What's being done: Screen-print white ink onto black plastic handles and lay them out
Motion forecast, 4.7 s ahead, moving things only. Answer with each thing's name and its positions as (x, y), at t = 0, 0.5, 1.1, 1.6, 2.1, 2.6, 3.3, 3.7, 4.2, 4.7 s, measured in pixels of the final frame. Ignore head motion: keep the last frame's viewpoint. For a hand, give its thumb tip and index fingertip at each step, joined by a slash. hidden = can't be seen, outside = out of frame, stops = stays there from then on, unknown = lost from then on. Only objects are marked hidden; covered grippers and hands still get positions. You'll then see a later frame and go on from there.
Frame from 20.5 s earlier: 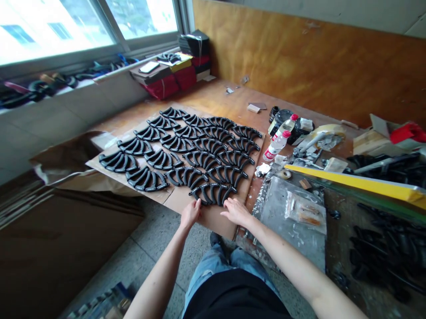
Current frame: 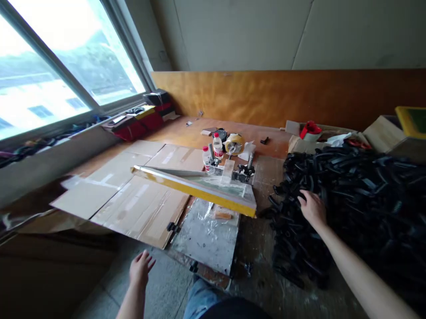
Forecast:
screen-printing frame with green mesh and yellow edge: (203, 184) (203, 184) (203, 184) (208, 182) (213, 182) (205, 221) (213, 226) stops
small wooden squeegee: (228, 169) (228, 169) (228, 169) (228, 169) (228, 169) (228, 169) (232, 190) (217, 196) (213, 208) (217, 192)
left hand: (149, 250)/(146, 252) (149, 230)/(145, 235) (141, 198)/(139, 196) (167, 170)/(177, 174) (168, 170)/(174, 178) (167, 198)/(178, 200) (180, 215)/(186, 209) (181, 215)/(187, 209) (181, 216)/(187, 211) (179, 215)/(184, 208)
right hand: (298, 198)/(296, 193) (218, 211)/(215, 208) (219, 208)/(223, 199) (208, 227)/(206, 216) (204, 228)/(204, 215) unknown

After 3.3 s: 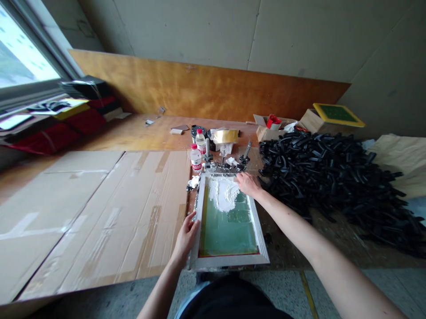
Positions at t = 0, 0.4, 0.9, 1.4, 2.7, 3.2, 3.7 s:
screen-printing frame with green mesh and yellow edge: (228, 220) (228, 220) (226, 219) (227, 221) (220, 176) (230, 174) (226, 222)
small wooden squeegee: (238, 180) (227, 190) (230, 201) (227, 185) (229, 161) stops
black plastic handle: hidden hidden hidden hidden (269, 193) (226, 200) hidden
left hand: (199, 220)/(196, 214) (199, 220)/(197, 214) (199, 221)/(197, 215) (201, 219)/(196, 213) (174, 228)/(168, 240) (185, 174)/(192, 180) (198, 217)/(194, 210)
right hand: (239, 182)/(237, 180) (229, 191)/(228, 189) (234, 201)/(231, 205) (228, 192)/(224, 185) (275, 195)/(269, 196) (227, 205)/(225, 203) (245, 177)/(245, 167)

